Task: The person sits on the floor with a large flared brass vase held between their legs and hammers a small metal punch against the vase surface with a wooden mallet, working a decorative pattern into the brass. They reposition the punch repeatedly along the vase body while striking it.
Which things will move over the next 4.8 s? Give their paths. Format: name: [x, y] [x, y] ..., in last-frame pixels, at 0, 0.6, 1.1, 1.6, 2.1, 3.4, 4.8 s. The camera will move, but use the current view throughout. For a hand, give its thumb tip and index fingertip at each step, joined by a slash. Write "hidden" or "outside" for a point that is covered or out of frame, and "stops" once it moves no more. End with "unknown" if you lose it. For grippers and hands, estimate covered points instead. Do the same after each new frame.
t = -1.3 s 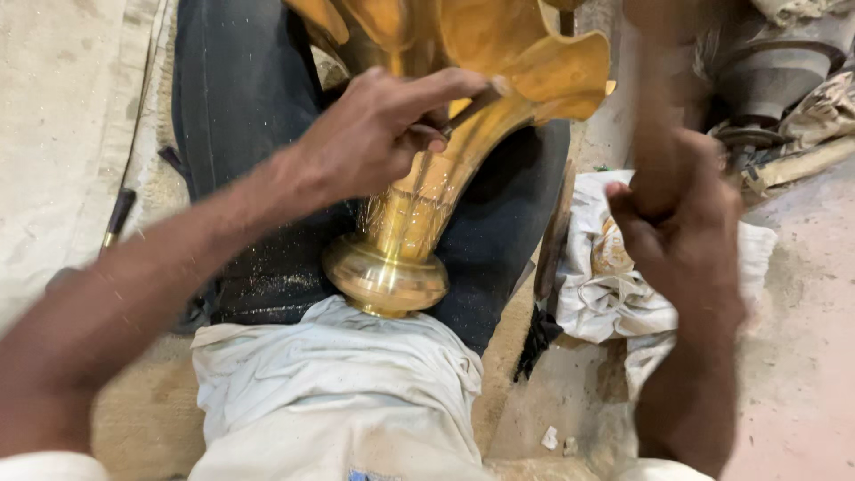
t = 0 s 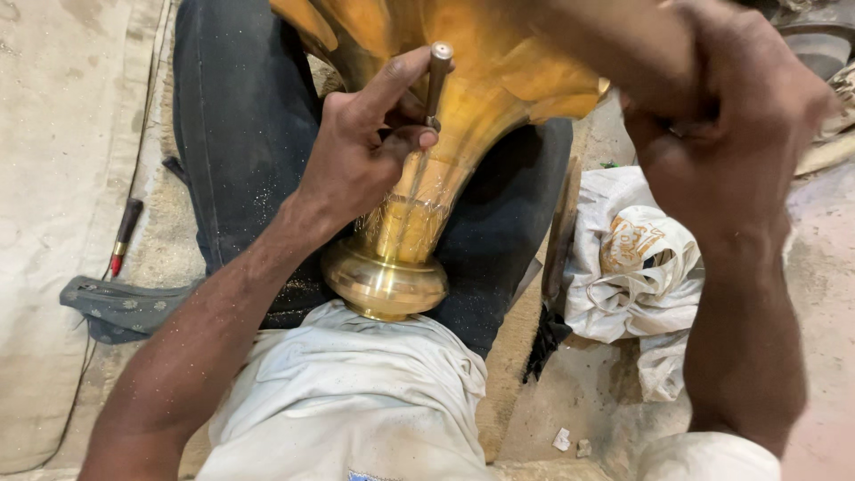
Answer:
small metal punch: [436, 91] [392, 108] [376, 127] [427, 101] [474, 152] [415, 87] [358, 106]
wooden mallet stick: [621, 47] [512, 34] [384, 58] [561, 56] [548, 175] [581, 45] [435, 50]
left hand: [429, 118]/[439, 53] [408, 137]/[385, 79] [410, 142]/[361, 118] [420, 125]/[432, 76] [426, 151]/[493, 134] [421, 127]/[423, 74] [395, 144]/[359, 88]
right hand: [645, 93]/[664, 20] [641, 101]/[638, 33] [592, 85]/[580, 17] [646, 121]/[663, 75] [573, 223]/[590, 205] [638, 100]/[656, 52] [583, 88]/[561, 29]

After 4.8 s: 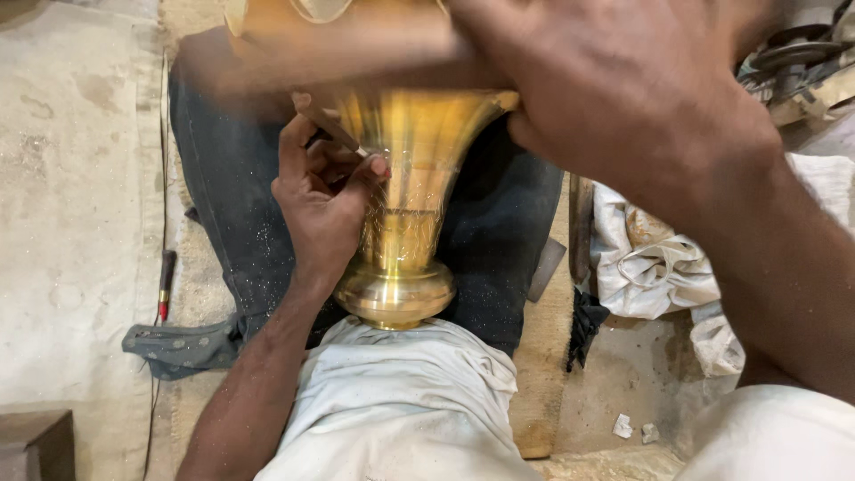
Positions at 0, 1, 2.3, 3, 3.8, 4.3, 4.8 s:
small metal punch: [334, 128] [372, 123] [433, 147] [246, 104] [285, 192] [292, 165] [405, 137]
wooden mallet stick: [387, 60] [428, 52] [510, 127] [652, 56] outside [632, 21] [530, 74]
left hand: [377, 157]/[331, 111] [403, 159]/[374, 99] [392, 162]/[436, 134] [300, 147]/[256, 86] [328, 203]/[280, 170] [335, 189]/[296, 148] [402, 167]/[406, 104]
right hand: [544, 63]/[507, 9] [565, 67]/[584, 21] [577, 161]/[585, 153] [551, 144]/[579, 102] [467, 71]/outside [531, 123]/[576, 58] [522, 161]/[559, 129]

